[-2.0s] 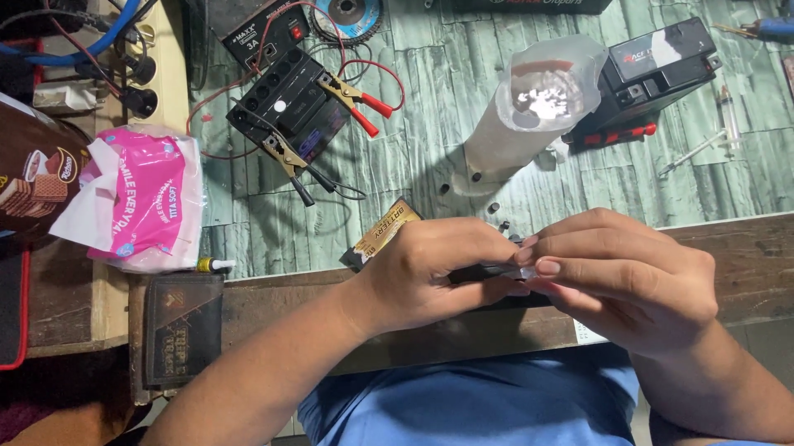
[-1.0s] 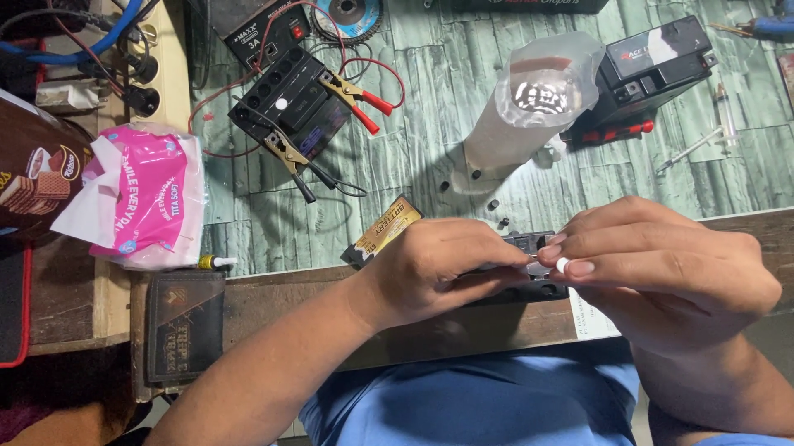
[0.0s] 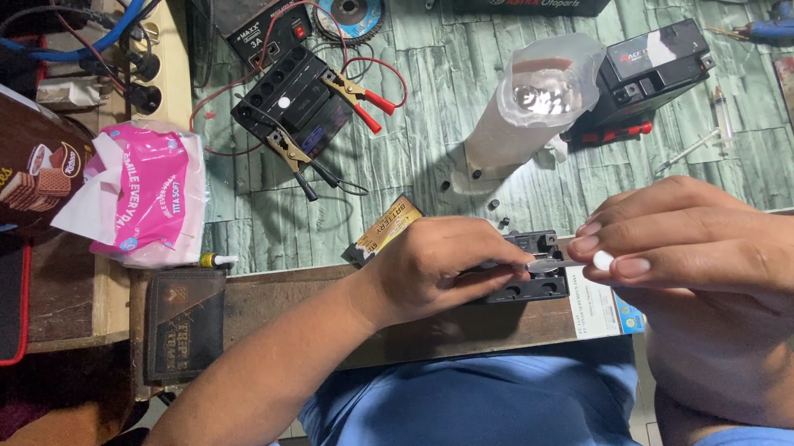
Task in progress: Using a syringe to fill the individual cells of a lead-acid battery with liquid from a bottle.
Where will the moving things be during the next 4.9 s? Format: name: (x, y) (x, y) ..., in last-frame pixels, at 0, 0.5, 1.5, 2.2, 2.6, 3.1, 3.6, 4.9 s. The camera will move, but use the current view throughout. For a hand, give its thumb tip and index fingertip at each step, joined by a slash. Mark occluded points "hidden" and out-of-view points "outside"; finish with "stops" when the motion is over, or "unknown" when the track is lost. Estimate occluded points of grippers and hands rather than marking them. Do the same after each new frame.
clear syringe with white plunger and blue needle hub: (550, 265) (553, 263) (552, 255) (696, 222) (700, 142) (706, 48) (705, 46) (691, 52)
left hand: (516, 278)/(529, 261) (516, 278)/(527, 264) (517, 278)/(523, 258) (480, 220)/(494, 214) (479, 213)/(495, 213) (484, 215)/(499, 214) (487, 217)/(502, 221) (488, 219)/(503, 222)
right hand: (592, 266)/(615, 273) (608, 262)/(644, 285) (547, 278)/(628, 221) (697, 244)/(740, 192) unknown

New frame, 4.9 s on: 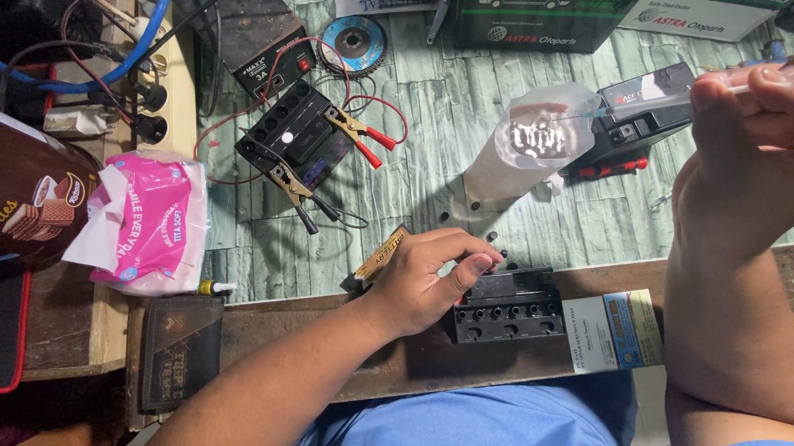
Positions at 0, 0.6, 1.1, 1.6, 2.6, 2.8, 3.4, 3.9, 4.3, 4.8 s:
clear syringe with white plunger and blue needle hub: (680, 100) (669, 275) (564, 309) (535, 310) (526, 311) (526, 311) (535, 309) (539, 309) stops
left hand: (483, 262)/(498, 260) (477, 260)/(496, 265) (480, 263)/(497, 268) (483, 263)/(498, 266) (513, 311)/(515, 303) stops
right hand: (706, 84)/(753, 86) (727, 279)/(771, 266) (569, 320)/(597, 304) (549, 324)/(562, 303) (551, 328)/(544, 306) (553, 328)/(543, 306) (565, 322)/(557, 309) (577, 319)/(573, 305) (589, 309)/(591, 314) (598, 300)/(613, 313)

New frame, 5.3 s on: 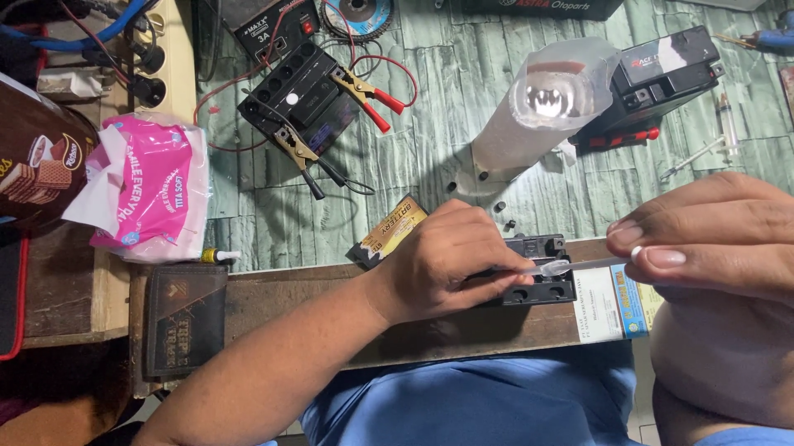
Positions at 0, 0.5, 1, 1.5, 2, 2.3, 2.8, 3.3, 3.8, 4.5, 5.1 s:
clear syringe with white plunger and blue needle hub: (562, 266) (559, 266) (555, 271) (661, 262) (749, 32) (727, 16) (704, 18) (705, 21) (694, 32) (671, 42) (696, 23)
left hand: (526, 278)/(528, 267) (527, 280)/(527, 267) (527, 281)/(522, 265) (457, 242)/(499, 216) (455, 223)/(495, 206) (460, 218)/(496, 210) (462, 213)/(493, 211) (465, 212)/(494, 212) (464, 211)/(494, 213) (460, 201)/(491, 213) (458, 202)/(492, 213)
right hand: (663, 249)/(649, 271) (610, 272)/(634, 251) (530, 284)/(646, 261) (628, 259)/(682, 246) (792, 16)/(775, 16) (737, 24)/(730, 15) (692, 16)/(700, 13) (690, 15)/(703, 15) (682, 21)/(710, 18) (675, 36)/(734, 3) outside

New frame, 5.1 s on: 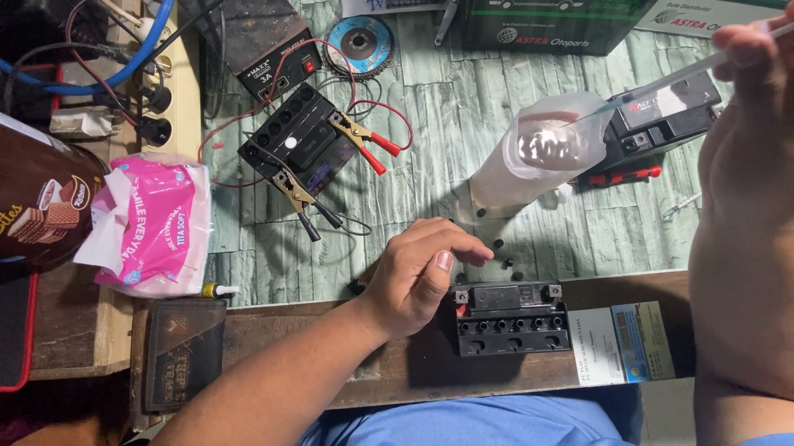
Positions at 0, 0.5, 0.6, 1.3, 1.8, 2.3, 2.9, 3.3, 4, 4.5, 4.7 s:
clear syringe with white plunger and blue needle hub: (695, 69) (725, 254) (684, 288) (579, 328) (540, 328) (548, 332) (548, 333) (549, 333) (549, 339) (557, 338) (560, 339)
left hand: (449, 259)/(486, 261) (459, 268)/(492, 269) (463, 271)/(495, 272) (481, 281)/(502, 282) (522, 332)/(538, 316) (525, 337)/(541, 321) (529, 336)/(547, 321) (525, 337)/(543, 323) (529, 344)/(545, 326) (533, 340)/(546, 328) (534, 340)/(549, 328)
right hand: (758, 40)/(755, 29) (790, 269)/(790, 250) (741, 293)/(759, 275) (581, 330)/(612, 321) (557, 343)/(565, 327) (571, 345)/(569, 331) (568, 339)/(566, 328) (564, 338)/(566, 328) (563, 355)/(564, 342) (563, 346)/(586, 327) (564, 343)/(600, 329)

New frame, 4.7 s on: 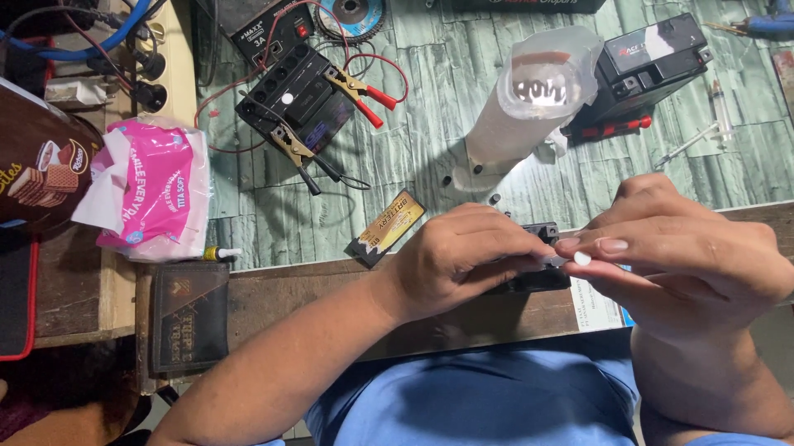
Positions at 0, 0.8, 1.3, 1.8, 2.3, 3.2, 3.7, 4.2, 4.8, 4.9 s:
clear syringe with white plunger and blue needle hub: (558, 260) (568, 256) (571, 256) (577, 255) (574, 256) (594, 251) (649, 241) (702, 209) (734, 10) (722, 18)
left hand: (533, 268)/(547, 253) (534, 269)/(547, 252) (529, 266)/(544, 252) (530, 267)/(545, 253) (531, 266)/(544, 252) (503, 243)/(518, 205) (487, 238)/(510, 182) (492, 247)/(508, 188) (491, 241)/(510, 181) (491, 240)/(510, 182)
right hand: (562, 263)/(596, 242) (583, 254)/(634, 233) (609, 248)/(621, 244) (646, 241)/(683, 245) (629, 249)/(689, 234) (597, 271)/(702, 196) (623, 253)/outside (675, 215)/(684, 189) (732, 12)/outside (716, 16)/(701, 3)

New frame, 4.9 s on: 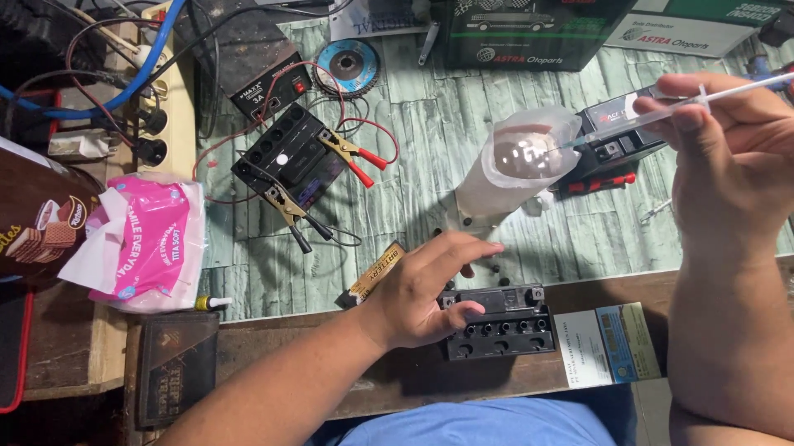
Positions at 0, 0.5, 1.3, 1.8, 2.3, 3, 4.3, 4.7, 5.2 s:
clear syringe with white plunger and blue needle hub: (692, 102) (681, 111) (689, 120) (685, 122) (687, 120) (687, 127) (681, 132) (674, 137) (685, 132)
left hand: (475, 315)/(496, 249) (475, 312)/(497, 257) (479, 311)/(499, 261) stops
right hand: (685, 103)/(674, 84) (685, 108)/(677, 97) (693, 118)/(750, 103) (684, 118)/(693, 124) (674, 122)/(741, 110) (694, 118)/(688, 121) (691, 123)/(699, 135) (700, 128)/(754, 120) (727, 126)/(761, 111)

